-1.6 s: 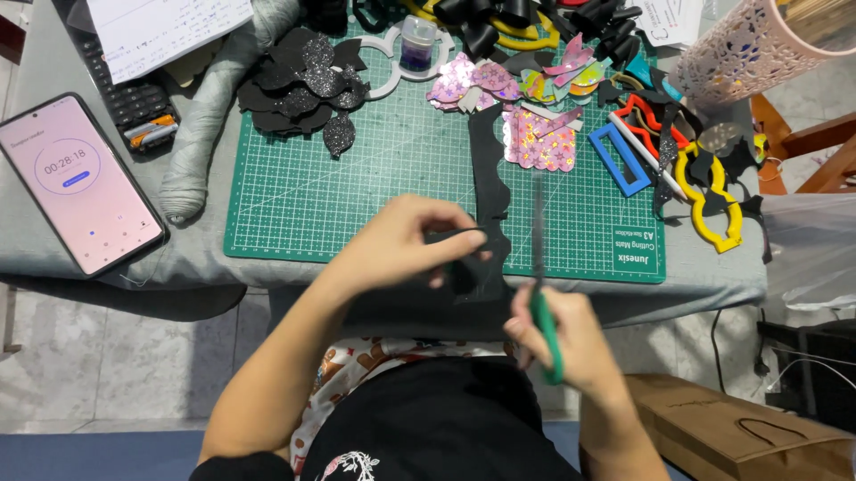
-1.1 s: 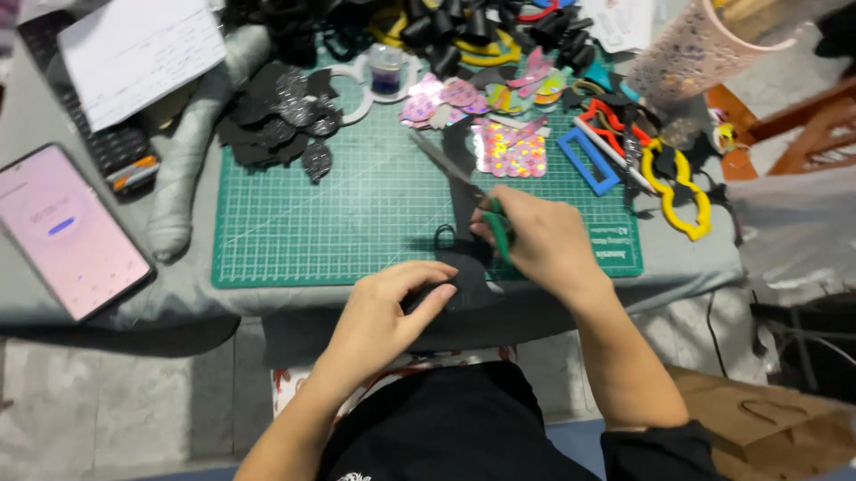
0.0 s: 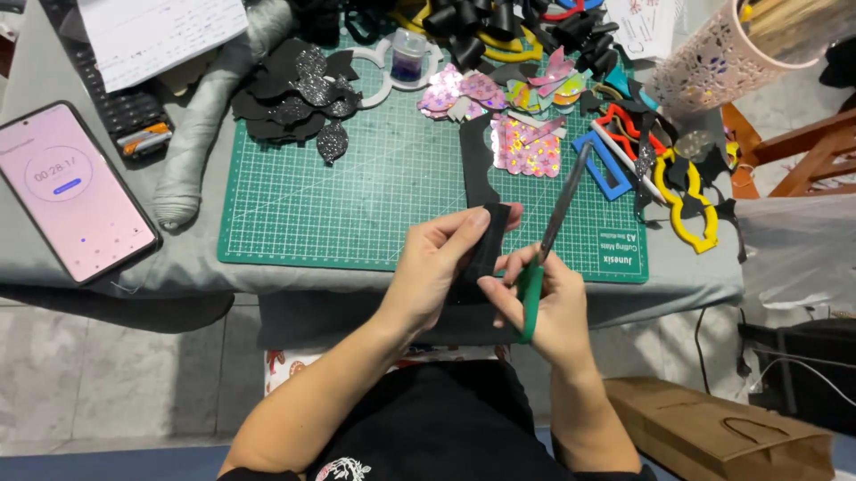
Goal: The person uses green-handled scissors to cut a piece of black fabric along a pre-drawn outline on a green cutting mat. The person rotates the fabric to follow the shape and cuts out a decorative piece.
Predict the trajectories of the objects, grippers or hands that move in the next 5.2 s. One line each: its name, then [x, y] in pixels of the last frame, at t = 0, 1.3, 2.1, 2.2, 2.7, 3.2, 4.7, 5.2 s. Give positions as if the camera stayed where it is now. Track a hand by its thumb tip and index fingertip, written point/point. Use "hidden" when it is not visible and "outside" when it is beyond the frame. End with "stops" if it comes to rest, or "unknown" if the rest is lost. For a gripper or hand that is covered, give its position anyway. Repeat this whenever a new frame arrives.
green-handled scissors: [542, 257] [573, 241] [497, 322] [499, 317] [498, 314] [501, 316] stops
left hand: [490, 213]/[508, 209] [476, 248]/[477, 233] [480, 242]/[477, 243] [483, 247]/[480, 250] [488, 258]/[484, 262] [491, 263]/[488, 266] stops
right hand: [487, 285]/[508, 280] [506, 263]/[541, 269] [488, 375]/[484, 362] [486, 368]/[483, 356] [480, 364]/[483, 353] [481, 365]/[486, 356] [482, 364]/[489, 355] [475, 360]/[494, 362]

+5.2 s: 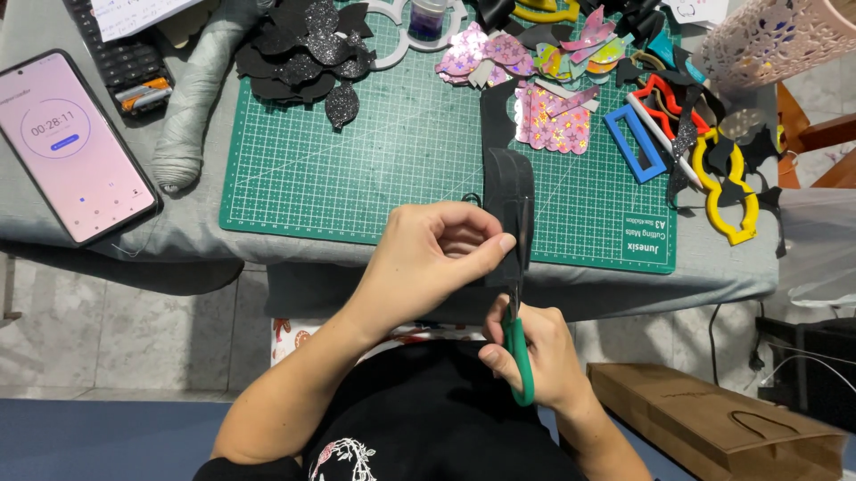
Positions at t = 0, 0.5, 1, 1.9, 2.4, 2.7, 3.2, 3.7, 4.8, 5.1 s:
green-handled scissors: [516, 305] [514, 305] [515, 305] [519, 305] [520, 305] [516, 301] [520, 304] [519, 304] [517, 299] [524, 288]
black fabric strip: [507, 216] [506, 218] [515, 221] [523, 225] [525, 224] [517, 223] [520, 234] [517, 234] [511, 242] [518, 256]
left hand: [509, 243]/[504, 246] [508, 234]/[503, 237] [512, 240]/[506, 246] [514, 241]/[508, 244] [516, 239]/[510, 243] [513, 224]/[505, 225] [516, 235]/[509, 237] [513, 230]/[504, 229] [509, 215]/[501, 218] [517, 231]/[511, 235]
right hand: [480, 347]/[500, 349] [482, 350]/[496, 344] [482, 347]/[499, 341] [487, 348]/[496, 336] [482, 340]/[501, 348] [481, 341]/[493, 343] [486, 345]/[499, 339] [480, 341]/[497, 341] [479, 340]/[499, 335] [493, 342]/[501, 328]

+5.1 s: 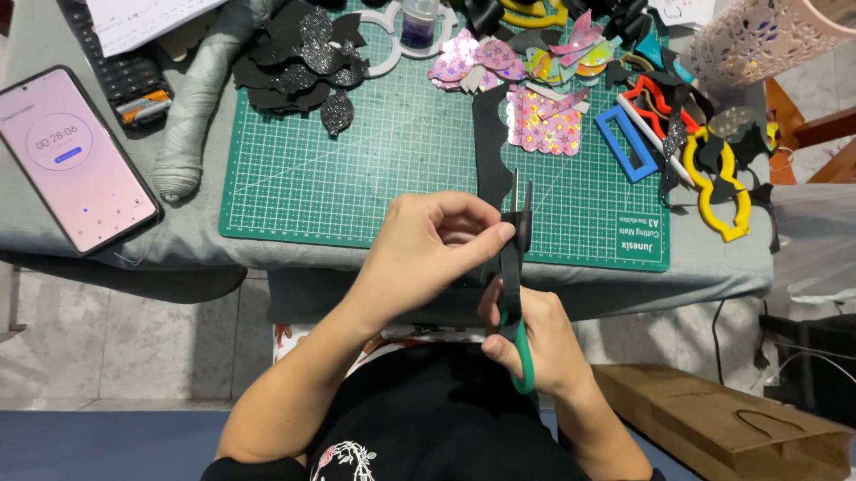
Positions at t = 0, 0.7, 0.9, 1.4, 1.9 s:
green-handled scissors: [518, 289] [519, 280] [521, 267] [520, 256] [617, 272]
black fabric strip: [511, 257] [512, 260] [514, 245] [456, 205] [319, 36]
left hand: [509, 233]/[503, 237] [507, 235]/[507, 234] [510, 219]/[508, 218] [457, 170]/[454, 173] [373, 85]/[359, 80]
right hand: [488, 342]/[497, 328] [477, 332]/[495, 313] [479, 310]/[498, 302] [481, 307]/[506, 304] [570, 294]/[585, 310]

